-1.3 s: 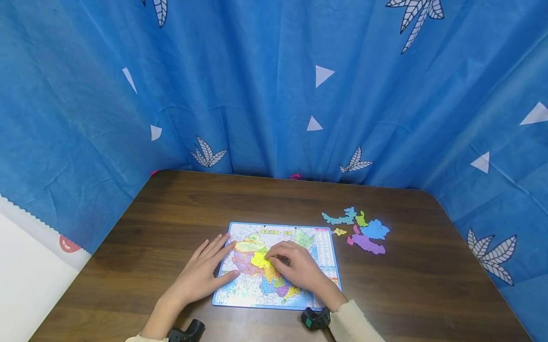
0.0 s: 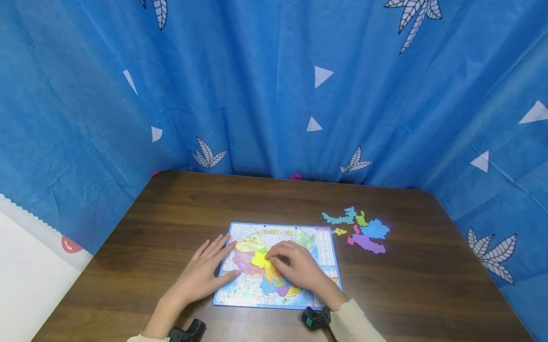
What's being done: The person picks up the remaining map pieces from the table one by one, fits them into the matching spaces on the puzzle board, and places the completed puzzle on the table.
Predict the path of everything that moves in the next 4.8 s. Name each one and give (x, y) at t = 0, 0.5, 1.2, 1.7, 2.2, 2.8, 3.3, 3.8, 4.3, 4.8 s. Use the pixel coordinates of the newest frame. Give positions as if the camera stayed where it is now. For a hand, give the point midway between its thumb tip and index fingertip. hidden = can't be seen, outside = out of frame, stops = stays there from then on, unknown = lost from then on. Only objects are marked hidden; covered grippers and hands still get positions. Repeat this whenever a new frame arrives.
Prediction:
right hand: (266, 263) (267, 261) (277, 251) (291, 239) (308, 228) (324, 221) (332, 219) (336, 219) stops

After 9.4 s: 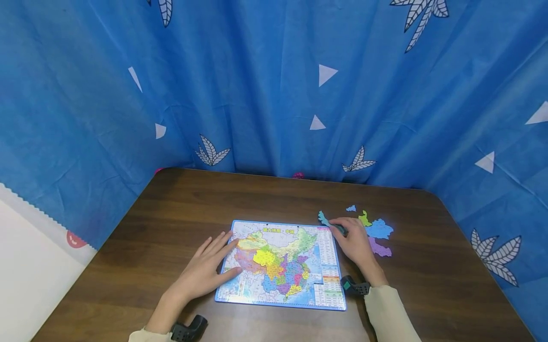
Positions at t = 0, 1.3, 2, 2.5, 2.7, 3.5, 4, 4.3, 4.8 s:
long teal map piece: (333, 226) (314, 227) (303, 232) (296, 236) (292, 238) (286, 246) stops
right hand: (331, 227) (311, 229) (301, 234) (293, 239) (290, 242) (283, 250) stops

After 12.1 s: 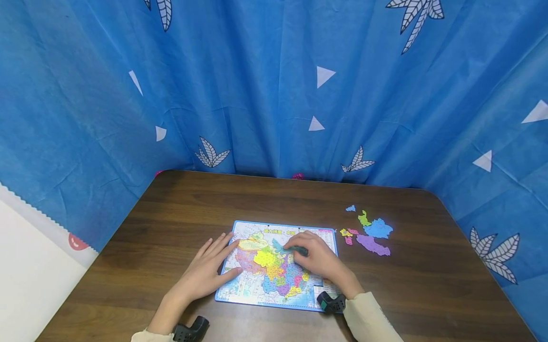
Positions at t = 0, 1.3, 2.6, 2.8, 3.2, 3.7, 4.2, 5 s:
right hand: (288, 254) (287, 253) (268, 259) (269, 258) (268, 258) (268, 260) (275, 256) (304, 236)

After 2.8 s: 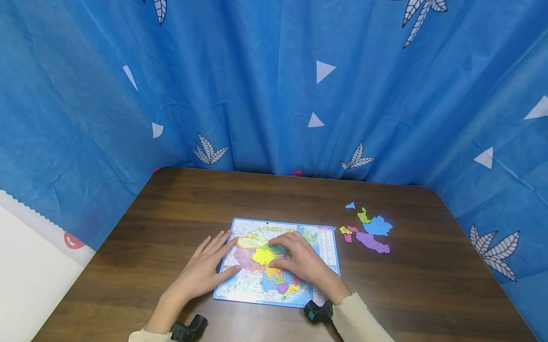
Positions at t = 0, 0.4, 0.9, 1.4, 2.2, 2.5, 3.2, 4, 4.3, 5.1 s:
tiny purple map piece: (336, 228) (336, 228) (336, 228) (336, 228) (336, 228) (336, 228) (336, 228) (335, 226) (331, 225) (297, 235)
right hand: (267, 256) (267, 257) (267, 258) (274, 254) (303, 234) (315, 228) (333, 229) (337, 227) (331, 227) (298, 241)

